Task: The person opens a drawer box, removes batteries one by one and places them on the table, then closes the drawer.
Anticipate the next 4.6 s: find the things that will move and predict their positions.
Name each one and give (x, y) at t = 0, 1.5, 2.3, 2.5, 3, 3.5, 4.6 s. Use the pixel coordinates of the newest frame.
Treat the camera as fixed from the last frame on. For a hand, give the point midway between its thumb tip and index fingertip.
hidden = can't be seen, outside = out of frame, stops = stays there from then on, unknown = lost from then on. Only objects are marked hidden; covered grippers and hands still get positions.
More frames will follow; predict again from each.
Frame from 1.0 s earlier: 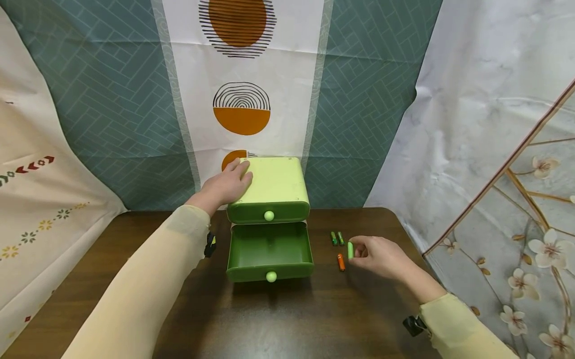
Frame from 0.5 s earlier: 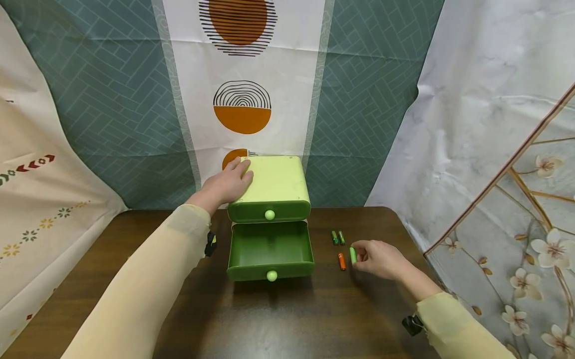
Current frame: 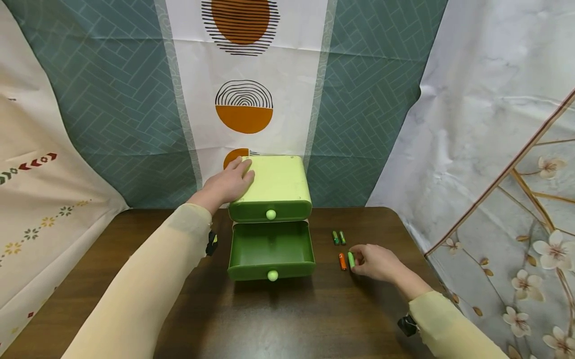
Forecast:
right hand: (349, 263) (346, 264) (345, 264) (345, 263) (341, 263) stops

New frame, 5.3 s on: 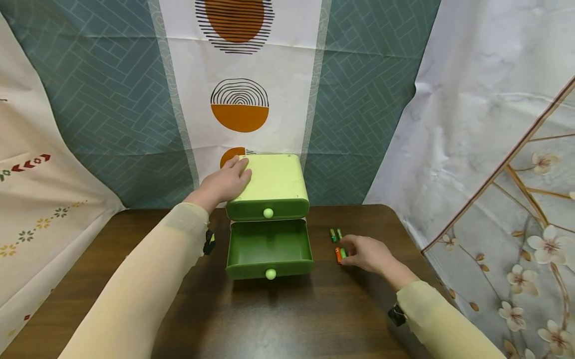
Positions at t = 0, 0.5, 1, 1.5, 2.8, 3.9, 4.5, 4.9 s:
right hand: (337, 254) (330, 249) (313, 257) (296, 263) (270, 279) (267, 276) (268, 270) (268, 264)

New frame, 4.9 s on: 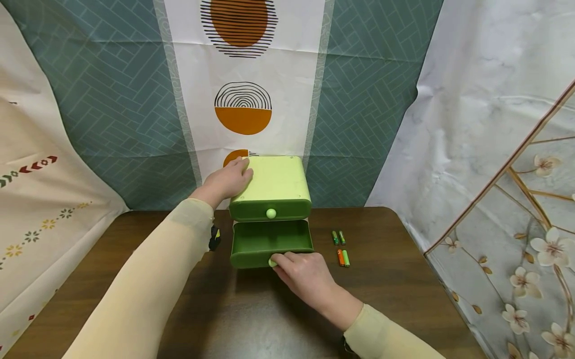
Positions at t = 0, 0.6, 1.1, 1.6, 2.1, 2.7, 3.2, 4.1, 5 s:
green drawer with round knob: (272, 250) (272, 242) (272, 236) (272, 232) stops
right hand: (270, 265) (269, 253) (269, 243) (269, 237) (268, 234) (269, 235) (269, 236) (273, 249) (269, 252)

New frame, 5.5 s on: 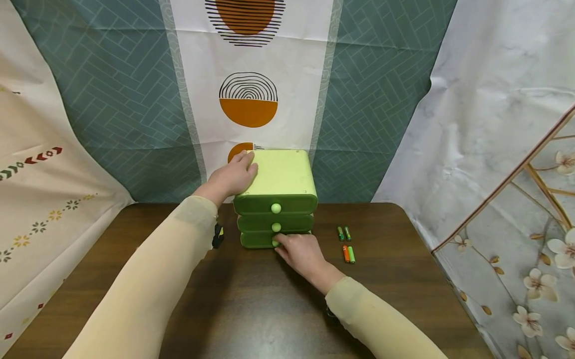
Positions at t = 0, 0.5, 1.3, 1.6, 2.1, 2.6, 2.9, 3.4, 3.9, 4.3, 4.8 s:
green drawer with round knob: (276, 241) (275, 241) (275, 243) (276, 244) (275, 247) (275, 249) (274, 252) (275, 255) (275, 258) (275, 260) (275, 263)
right hand: (272, 246) (270, 246) (270, 247) (270, 250) (270, 255) (271, 259) (271, 262) (271, 266) (271, 271) (270, 274) (270, 278)

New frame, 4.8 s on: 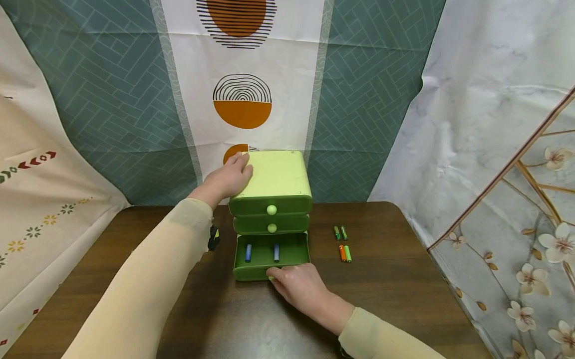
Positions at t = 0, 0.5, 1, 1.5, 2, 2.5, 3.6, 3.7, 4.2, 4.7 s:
right hand: (267, 279) (267, 282) (268, 285) (268, 288) (268, 289) (268, 290) (274, 263) (274, 260) (272, 254) (271, 253)

